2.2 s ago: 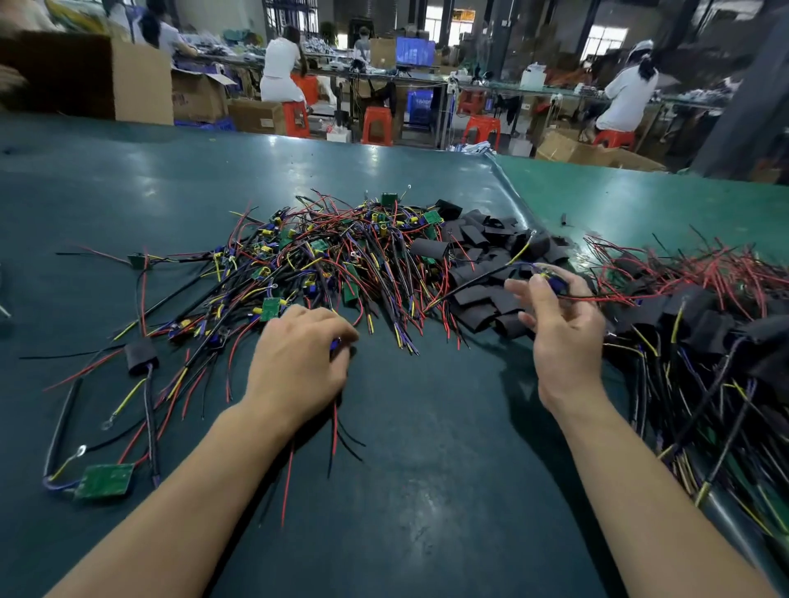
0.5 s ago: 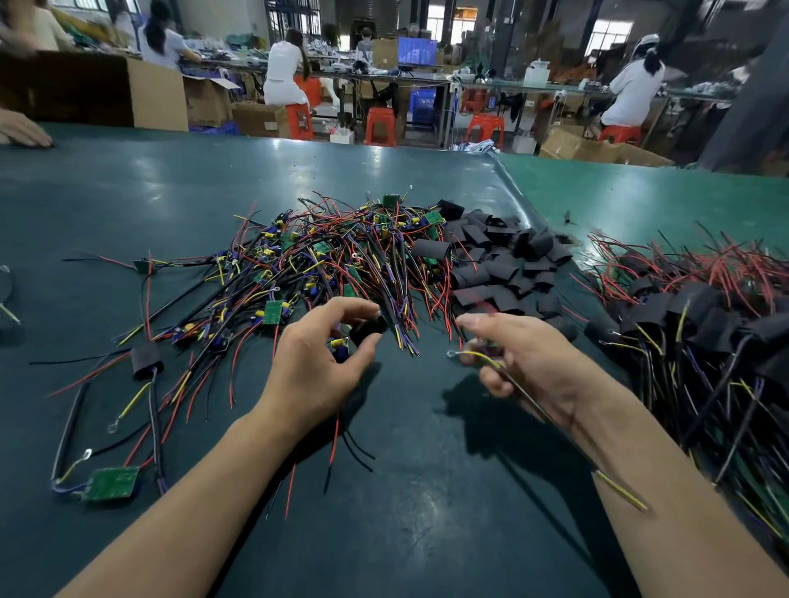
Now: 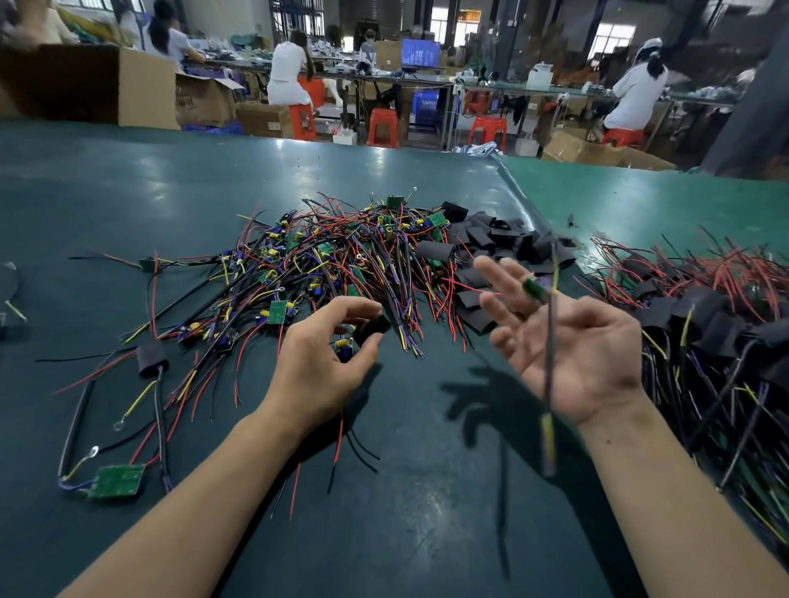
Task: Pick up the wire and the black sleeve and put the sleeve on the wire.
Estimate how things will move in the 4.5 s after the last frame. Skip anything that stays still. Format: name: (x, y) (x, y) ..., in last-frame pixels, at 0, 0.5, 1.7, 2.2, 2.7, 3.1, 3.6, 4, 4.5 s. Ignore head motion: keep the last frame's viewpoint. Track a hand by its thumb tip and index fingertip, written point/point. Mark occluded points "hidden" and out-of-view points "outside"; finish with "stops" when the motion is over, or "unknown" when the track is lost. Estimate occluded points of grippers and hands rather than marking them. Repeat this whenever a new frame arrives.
wire assembly with green circuit board: (536, 291) (527, 307) (521, 325) (489, 329) (435, 334) (433, 335) (430, 339) stops
black sleeve: (371, 328) (372, 324) (369, 318) (403, 354) (408, 340) stops
left hand: (378, 336)/(380, 308) (376, 332)/(375, 300) (383, 327)/(358, 270) (410, 365)/(418, 318) (414, 350)/(417, 308) (416, 354)/(417, 310) (412, 358)/(417, 317) (411, 357)/(418, 316) (412, 356)/(422, 312)
right hand: (542, 302)/(502, 267) (521, 297)/(516, 294) (480, 318)/(476, 319) (490, 305)/(453, 323) (446, 329)/(448, 324) (442, 326)/(450, 331) (438, 340)/(444, 343) (438, 348)/(434, 337) (432, 349)/(434, 333)

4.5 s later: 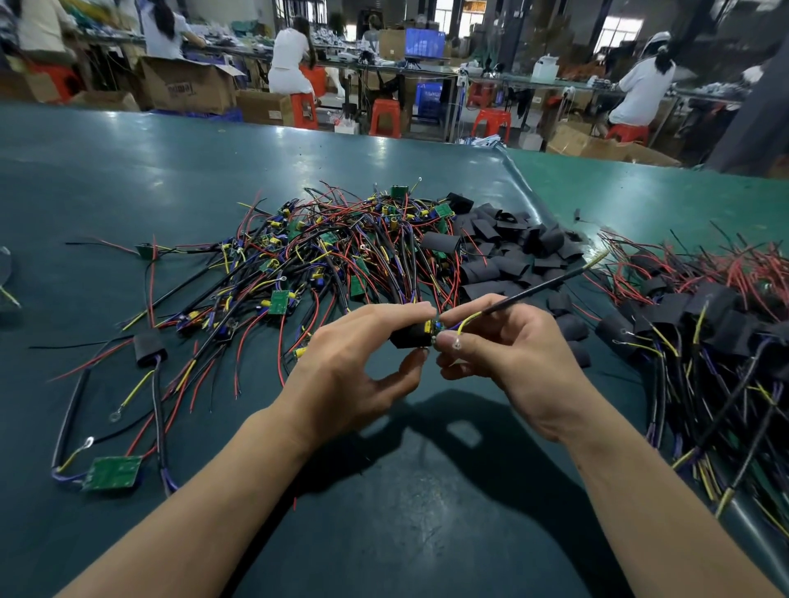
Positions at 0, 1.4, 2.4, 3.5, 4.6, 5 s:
wire assembly with green circuit board: hidden (339, 337) (450, 325) (591, 280) (615, 289) (621, 287)
black sleeve: hidden hidden hidden (437, 373) (394, 324) (386, 315)
left hand: (419, 349)/(430, 304) (354, 321)/(326, 311) (429, 337)/(436, 321) (421, 372)/(437, 359) (406, 334)/(395, 298) (399, 324)/(383, 294)
right hand: (440, 342)/(442, 326) (585, 307)/(585, 303) (430, 349)/(432, 288) (593, 271)/(569, 264) (566, 270)/(568, 267) (568, 270)/(571, 264)

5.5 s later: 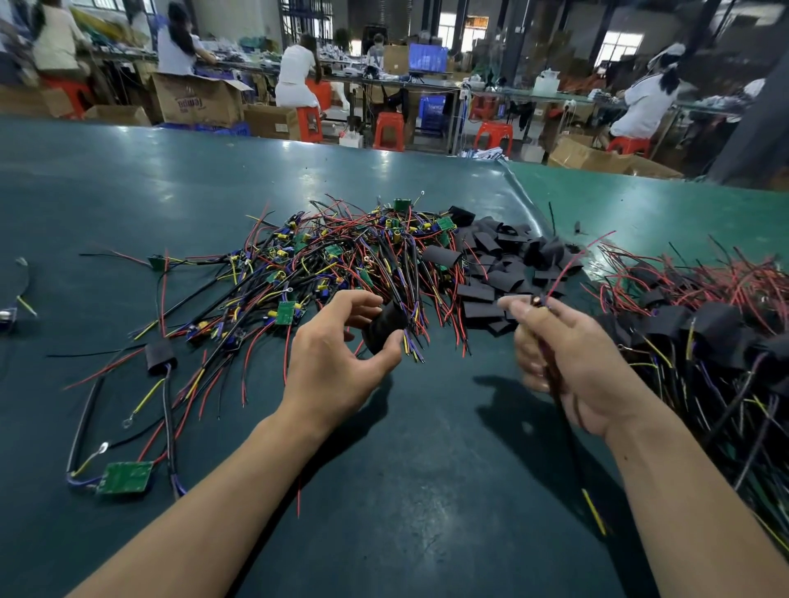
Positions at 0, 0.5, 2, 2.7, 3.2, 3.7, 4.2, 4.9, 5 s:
wire assembly with green circuit board: (540, 308) (511, 307) (564, 308) (573, 307) (561, 313) (559, 305) (464, 324) (446, 335) (446, 333)
black sleeve: (385, 327) (387, 329) (395, 332) (414, 347) (409, 345) (413, 353) (423, 350) (417, 345) (416, 341)
left hand: (398, 334)/(382, 302) (401, 334)/(385, 302) (407, 339)/(392, 305) (419, 355)/(412, 315) (420, 355)/(413, 319) (422, 365)/(417, 331) (431, 357)/(427, 334) (426, 355)/(423, 345) (424, 353)/(421, 343)
right hand: (508, 307)/(498, 307) (490, 314)/(505, 266) (518, 306)/(524, 288) (532, 307)/(542, 285) (513, 311)/(523, 303) (516, 298)/(522, 295) (452, 332)/(463, 313) (446, 335)/(455, 332) (454, 333)/(456, 332)

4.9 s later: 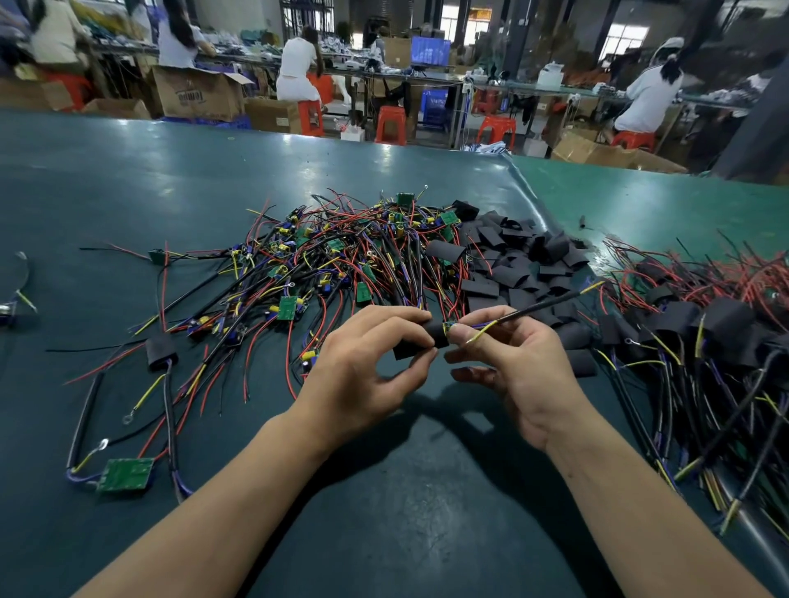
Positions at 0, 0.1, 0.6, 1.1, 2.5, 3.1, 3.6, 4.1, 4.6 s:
wire assembly with green circuit board: (450, 330) (450, 329) (454, 325) (683, 301) hidden hidden hidden hidden hidden
black sleeve: (420, 340) (419, 336) (423, 333) (670, 278) hidden hidden hidden hidden hidden
wire assembly with green circuit board: (287, 308) (287, 308) (287, 308) (287, 308) (380, 295) (551, 316) (519, 328) (484, 357) (517, 350)
left hand: (429, 350)/(426, 340) (427, 349)/(424, 339) (430, 348)/(426, 340) (378, 328)/(369, 300) (377, 307)/(383, 274) (411, 338)/(413, 335) (405, 337)/(408, 334) (422, 367)/(422, 344) (423, 377)/(424, 351)
right hand: (450, 330)/(459, 327) (459, 328)/(461, 327) (452, 336)/(445, 321) (644, 274)/(618, 289) (467, 325)/(473, 297) (530, 305)/(510, 310) (511, 324)/(483, 327) (470, 344)/(437, 330) (496, 336)/(484, 310)

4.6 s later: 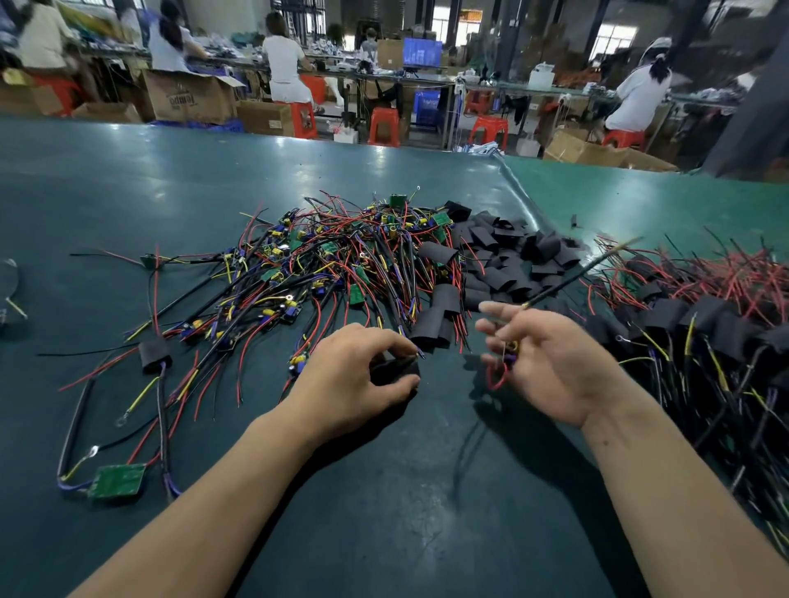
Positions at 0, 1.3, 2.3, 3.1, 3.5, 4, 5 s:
wire assembly with green circuit board: (509, 349) (535, 314) (543, 300) (538, 299) (539, 298) (526, 305) (521, 309)
black sleeve: (393, 370) (382, 331) (383, 332) (383, 331) (382, 330) (361, 316) (363, 318)
left hand: (417, 377)/(418, 352) (404, 337)/(389, 291) (405, 340)/(392, 293) (405, 337)/(394, 296) (404, 337)/(391, 295) (387, 318)/(353, 264) (389, 322)/(367, 270)
right hand: (488, 336)/(476, 310) (495, 317)/(504, 306) (502, 299)/(511, 288) (501, 299)/(508, 284) (497, 296)/(506, 281) (483, 305)/(492, 294) (479, 315)/(485, 303)

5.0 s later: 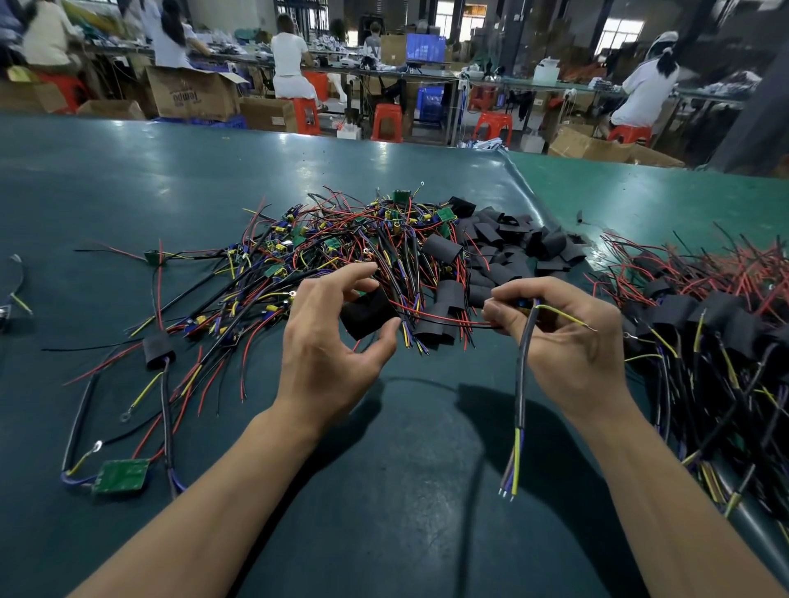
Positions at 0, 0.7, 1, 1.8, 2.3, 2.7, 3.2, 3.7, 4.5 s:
wire assembly with green circuit board: (528, 305) (481, 326) (478, 326) (438, 326) (442, 324) (444, 327) (452, 337) (668, 303) hidden
black sleeve: (367, 313) (404, 346) (399, 346) (404, 339) (400, 335) (403, 339) (405, 345) hidden hidden
left hand: (393, 318)/(372, 265) (425, 356)/(421, 305) (420, 357)/(419, 311) (427, 344)/(420, 305) (421, 340)/(415, 295) (424, 346)/(417, 295) (428, 354)/(428, 303) (407, 325)/(401, 295) (319, 312)/(309, 312)
right hand: (485, 311)/(491, 299) (470, 310)/(459, 295) (474, 301)/(468, 299) (441, 339)/(447, 329) (436, 330)/(431, 316) (442, 326)/(448, 322) (424, 341)/(422, 337) (633, 288)/(637, 291) (505, 314)/(497, 306)

